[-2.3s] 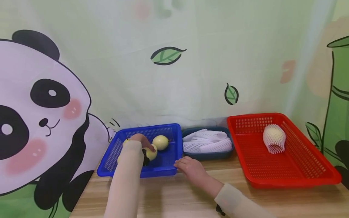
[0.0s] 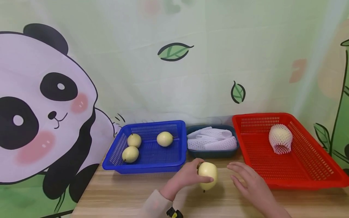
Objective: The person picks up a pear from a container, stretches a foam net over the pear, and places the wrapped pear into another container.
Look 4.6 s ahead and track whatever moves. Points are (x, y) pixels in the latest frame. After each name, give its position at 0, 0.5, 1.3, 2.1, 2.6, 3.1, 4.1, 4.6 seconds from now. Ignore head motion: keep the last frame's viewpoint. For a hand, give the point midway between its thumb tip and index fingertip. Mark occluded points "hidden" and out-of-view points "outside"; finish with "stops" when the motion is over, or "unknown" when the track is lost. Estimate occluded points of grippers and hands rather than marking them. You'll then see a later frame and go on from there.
yellow pear: (207, 175) (211, 181) stops
left hand: (204, 166) (207, 171) (206, 172) (205, 170) (201, 165) (197, 163) (197, 166) (197, 167)
right hand: (223, 167) (223, 166) (225, 169) (224, 167) (228, 159) (221, 137) (213, 135) (215, 130)

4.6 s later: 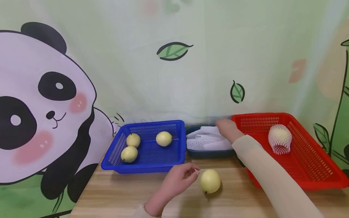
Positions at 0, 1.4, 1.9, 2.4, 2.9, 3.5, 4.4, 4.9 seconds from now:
white foam net: (213, 131) (210, 132) (207, 134) (207, 139) (208, 143) (208, 147) (210, 158) (209, 161)
left hand: (195, 167) (205, 144) (205, 143) (203, 143) (203, 146) (196, 150) (204, 160) (198, 164)
right hand: (214, 130) (211, 134) (205, 139) (203, 140) (206, 142) (214, 150) (212, 163) (214, 162)

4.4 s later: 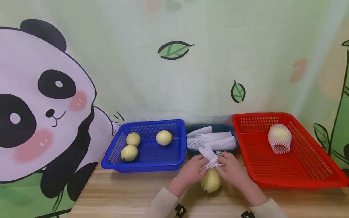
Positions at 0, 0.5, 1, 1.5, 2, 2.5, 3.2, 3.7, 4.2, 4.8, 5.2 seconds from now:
yellow pear: (210, 180) (210, 180) (212, 179) (211, 177) (212, 175) (213, 171) (213, 165) (212, 166) (213, 169) stops
white foam net: (210, 157) (210, 160) (210, 164) (211, 166) (212, 167) (212, 167) (213, 168) (213, 170) (213, 173) stops
left hand: (205, 159) (198, 163) (202, 173) (202, 172) (201, 169) (201, 171) (200, 166) (201, 170) (200, 175) (197, 171) (195, 169)
right hand: (212, 162) (214, 162) (215, 164) (215, 165) (210, 171) (210, 167) (212, 163) (213, 166) (214, 172) (215, 163) (206, 159)

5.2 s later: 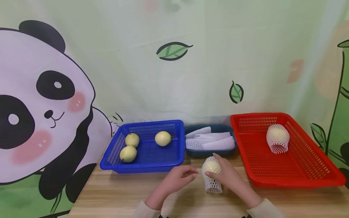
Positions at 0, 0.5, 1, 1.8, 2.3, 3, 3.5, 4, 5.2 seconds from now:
yellow pear: (212, 170) (212, 171) (212, 170) (231, 129) (251, 121) (256, 127) (257, 132) (255, 135) (255, 135)
white foam net: (213, 174) (213, 175) (213, 175) (232, 135) (253, 126) (258, 132) (259, 136) (256, 138) (256, 139)
left hand: (194, 169) (191, 169) (190, 166) (207, 163) (225, 163) (245, 173) stops
right hand: (205, 160) (202, 165) (203, 164) (221, 129) (240, 120) (243, 126) (243, 130) (241, 133) (240, 128)

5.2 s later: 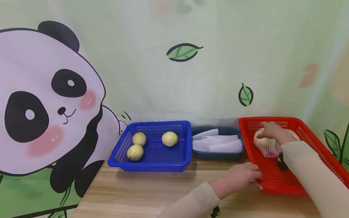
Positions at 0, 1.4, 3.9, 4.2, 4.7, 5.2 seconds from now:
yellow pear: (170, 139) (170, 139) hidden (167, 136) (176, 134) (187, 144)
left hand: (253, 178) (205, 162) unknown
right hand: (249, 131) (226, 153) (181, 160) (181, 159) (182, 161) (203, 169)

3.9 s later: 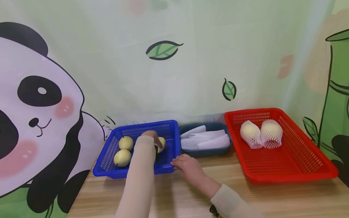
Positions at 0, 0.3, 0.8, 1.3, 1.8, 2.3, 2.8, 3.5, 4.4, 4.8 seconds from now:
yellow pear: hidden (155, 138) (163, 136) (175, 144) (198, 172) (201, 181) (202, 180) stops
white foam net: (214, 143) (214, 143) (214, 143) (214, 143) (214, 143) (214, 143) (214, 143) (211, 142) (212, 138) (210, 132)
right hand: (171, 161) (171, 160) (172, 162) (192, 168) (219, 163) (217, 166) (211, 156) (208, 142) (211, 132) (210, 126)

